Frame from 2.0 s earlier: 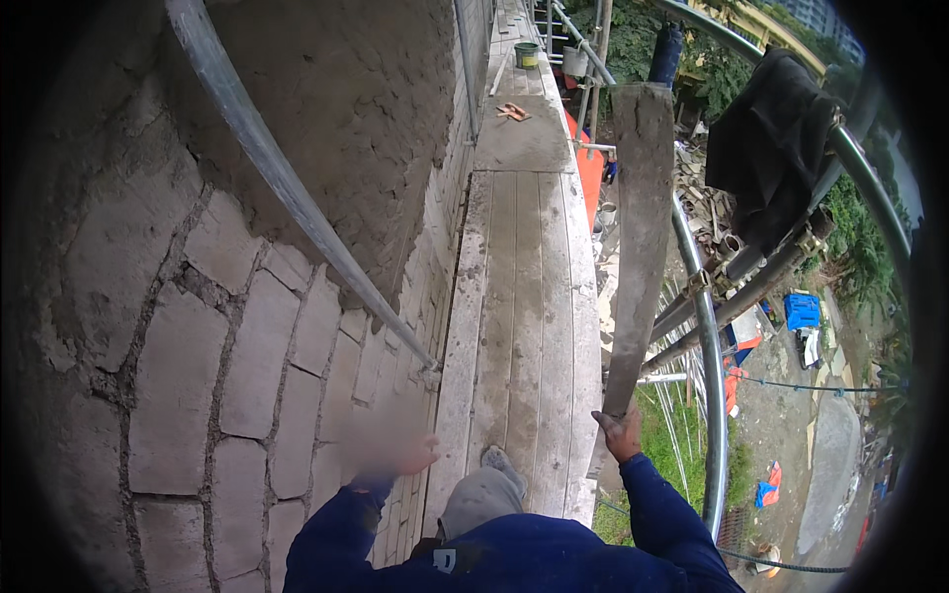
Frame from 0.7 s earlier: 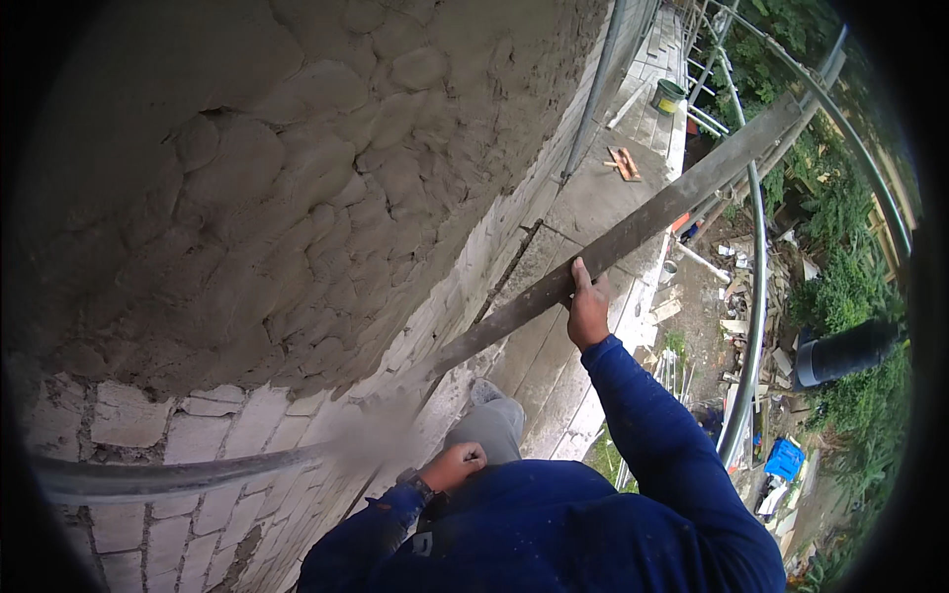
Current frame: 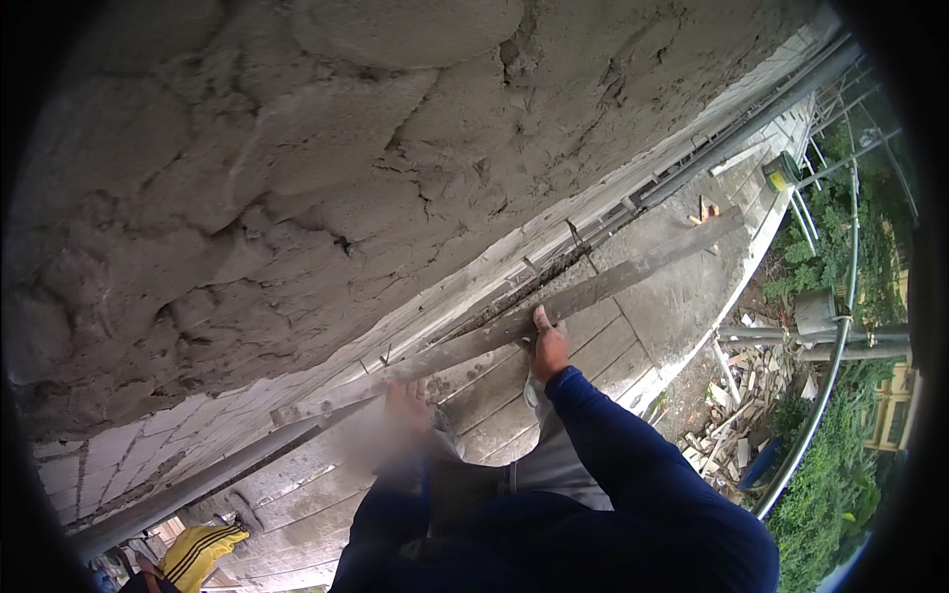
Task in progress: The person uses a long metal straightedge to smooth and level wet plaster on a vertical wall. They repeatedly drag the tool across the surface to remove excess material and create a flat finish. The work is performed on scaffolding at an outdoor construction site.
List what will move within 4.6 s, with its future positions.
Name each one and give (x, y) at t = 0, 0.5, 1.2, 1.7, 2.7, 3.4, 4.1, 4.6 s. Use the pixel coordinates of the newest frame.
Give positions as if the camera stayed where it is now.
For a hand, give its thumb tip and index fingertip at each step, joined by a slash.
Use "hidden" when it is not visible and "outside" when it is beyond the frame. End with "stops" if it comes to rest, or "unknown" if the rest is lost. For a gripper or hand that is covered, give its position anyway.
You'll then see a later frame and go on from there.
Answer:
long metal straightedge: (512, 326) (460, 303) (452, 273) (451, 278) (428, 293) stops
left hand: (390, 387)/(398, 378) (370, 358)/(373, 355) (355, 337)/(354, 333) (348, 343)/(346, 347) (344, 347)/(348, 342) (338, 353)/(339, 350) stops
right hand: (541, 309)/(541, 309) (527, 250)/(522, 255) (498, 239)/(500, 243) (500, 242)/(499, 249) (510, 233)/(504, 236) (501, 240)/(499, 245) stops

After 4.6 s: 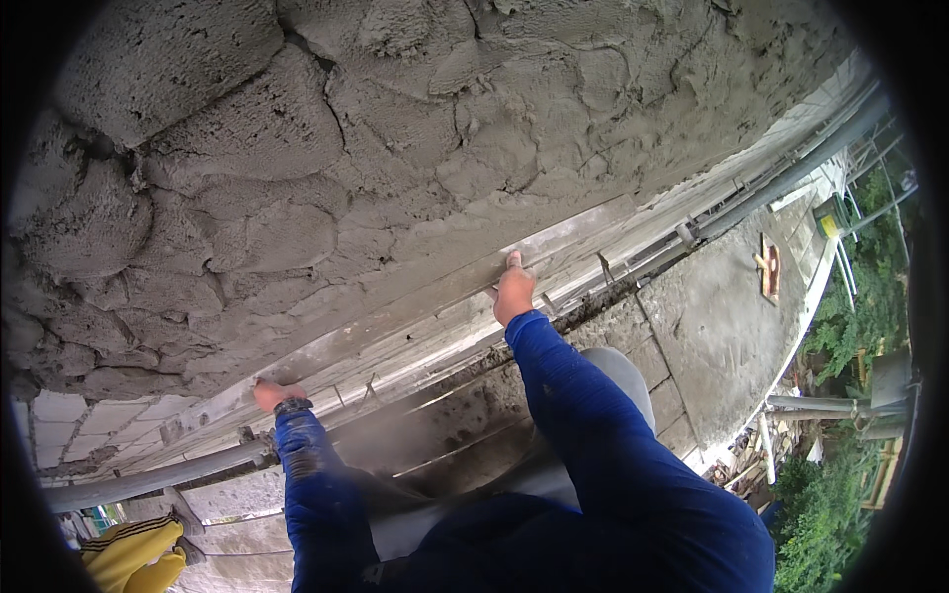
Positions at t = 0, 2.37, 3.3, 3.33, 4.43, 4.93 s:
long metal straightedge: (397, 314) (377, 327) (369, 331) (354, 337) (366, 321) (392, 313)
left hand: (269, 373)/(274, 373) (298, 372)/(293, 369) (292, 384)/(282, 381) (281, 390)/(270, 388) (275, 387)/(266, 385) (282, 390)/(267, 387)
right hand: (522, 255)/(526, 262) (524, 249)/(517, 252) (501, 266)/(508, 261) (483, 279)/(496, 266) (492, 261)/(491, 270) (498, 260)/(501, 274)

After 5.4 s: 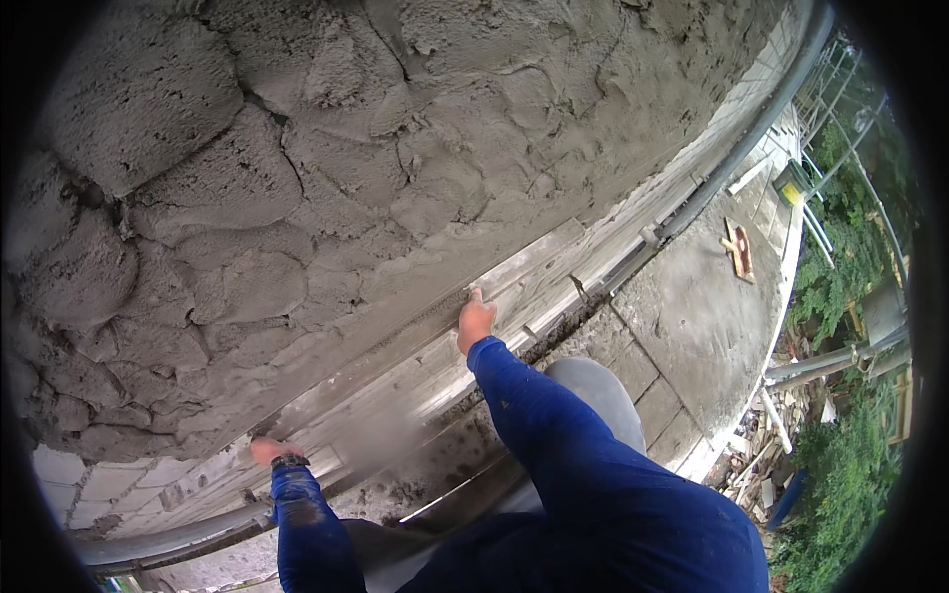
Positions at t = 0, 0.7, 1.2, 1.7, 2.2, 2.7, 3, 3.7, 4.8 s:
long metal straightedge: (377, 356) (384, 354) (384, 346) (369, 362) (338, 388) (357, 371) (353, 375) (340, 379) (358, 375)
left hand: (272, 439)/(264, 441) (287, 436)/(275, 437) (271, 430)/(267, 432) (306, 415)/(292, 420) (291, 428)/(285, 429) (311, 425)/(290, 421) (298, 424)/(289, 427) (271, 428)/(278, 425) (302, 439)/(281, 441)
right hand: (472, 287)/(472, 300) (484, 279)/(490, 292) (488, 271)/(490, 285) (504, 269)/(494, 274) (483, 273)/(487, 272) (485, 292)/(502, 266) (478, 293)/(495, 270) (487, 270)/(489, 273) (488, 281)/(489, 290)

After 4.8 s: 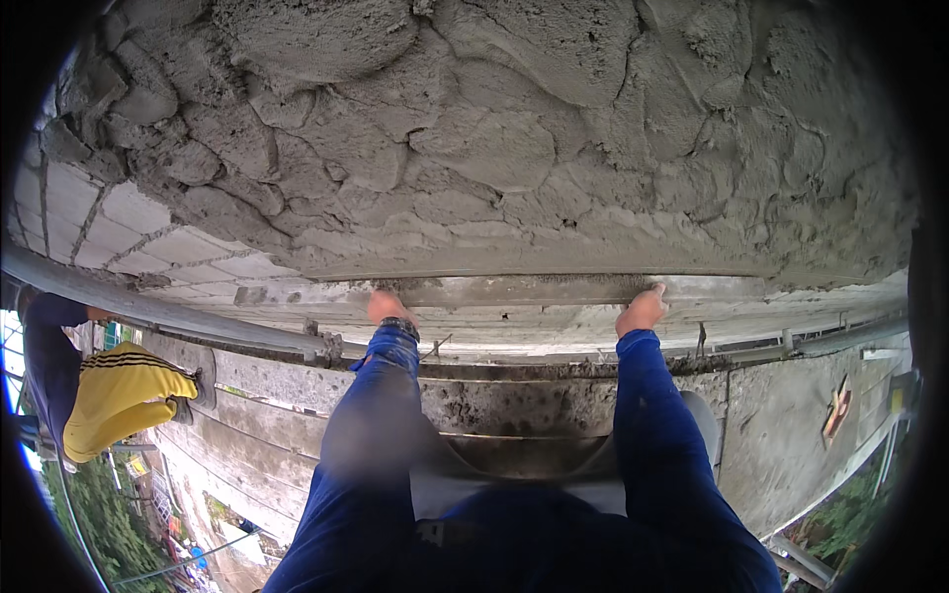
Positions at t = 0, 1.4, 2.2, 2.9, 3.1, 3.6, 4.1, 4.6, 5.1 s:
long metal straightedge: (501, 289) (499, 289) (489, 287) (520, 286) (516, 279) (532, 287) (537, 280) (555, 280) (556, 285)
left hand: (407, 313)/(386, 303) (382, 309)/(370, 303) (388, 311)/(368, 300) (388, 296)/(378, 290) (357, 284)/(346, 278) (373, 286)/(380, 284) (373, 281)/(381, 278) (387, 282)/(396, 278) (389, 283)/(396, 281)
right hand: (662, 283)/(655, 291) (650, 282)/(639, 294) (648, 279)/(639, 289) (658, 282)/(647, 290) (636, 256)/(624, 265) (659, 278)/(650, 290) (667, 274)/(661, 288) (678, 274)/(671, 286) (683, 275)/(675, 286)

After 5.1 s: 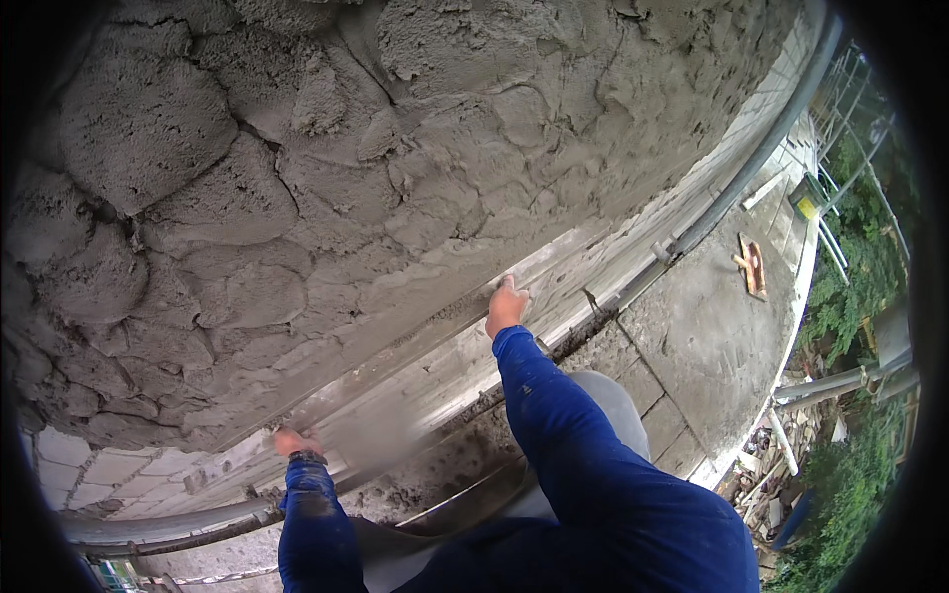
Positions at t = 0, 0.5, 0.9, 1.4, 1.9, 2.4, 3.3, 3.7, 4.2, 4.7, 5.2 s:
long metal straightedge: (400, 353) (394, 349) (399, 348) (399, 347) (476, 321) (534, 303) (521, 294) (479, 280) (422, 284) (503, 275) (499, 269)
left hand: (273, 425)/(279, 420) (272, 425)/(278, 419) (272, 424)/(277, 416) (267, 427)/(275, 424) (211, 461)/(223, 460) (173, 502)/(181, 494) (210, 486)/(210, 483) (259, 407)/(259, 393) (435, 328)/(402, 286) (381, 428)/(368, 395) (363, 460)/(363, 428)
right hand: (506, 275)/(509, 287) (502, 273)/(506, 284) (503, 275)/(509, 287) (502, 272)/(510, 284) (551, 252)/(560, 253) (552, 281)/(558, 265) (530, 283)/(538, 271) (469, 303)/(479, 291) (435, 342)/(437, 321) (488, 286)/(508, 280) (486, 286)/(501, 280)

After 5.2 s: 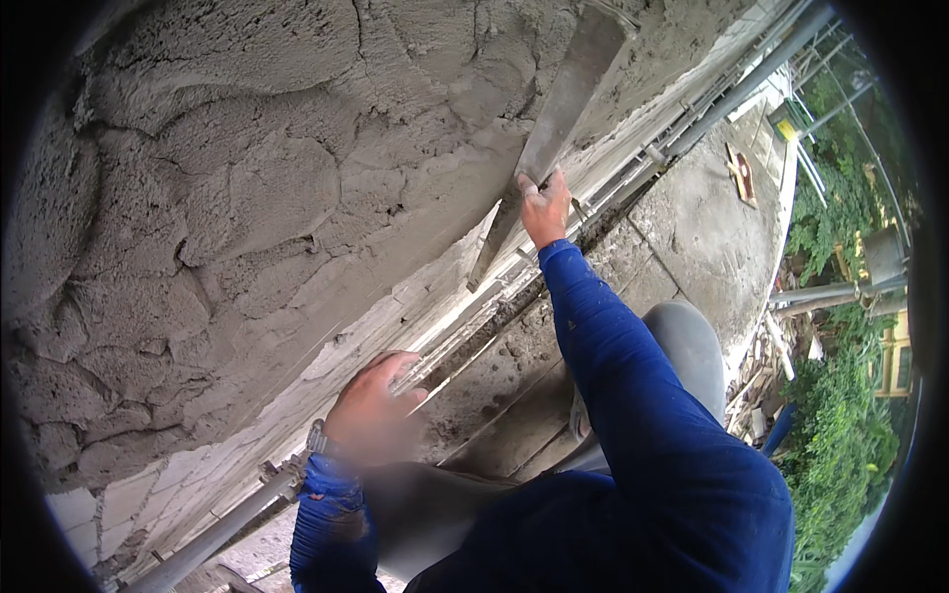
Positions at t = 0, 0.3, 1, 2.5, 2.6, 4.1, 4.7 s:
long metal straightedge: (537, 160) (475, 203) (534, 166) (595, 126) (594, 126) (617, 116) (608, 114)
left hand: (424, 396)/(414, 358) (420, 407)/(412, 374) (349, 465)/(340, 452) (416, 421)/(407, 409) (416, 421)/(407, 408) (437, 387)/(425, 378) (437, 394)/(425, 386)
right hand: (524, 179)/(538, 172) (475, 228)/(489, 217) (515, 188)/(531, 184) (589, 133)/(595, 131) (589, 133)/(595, 131) (609, 128)/(617, 124) (603, 121)/(609, 121)

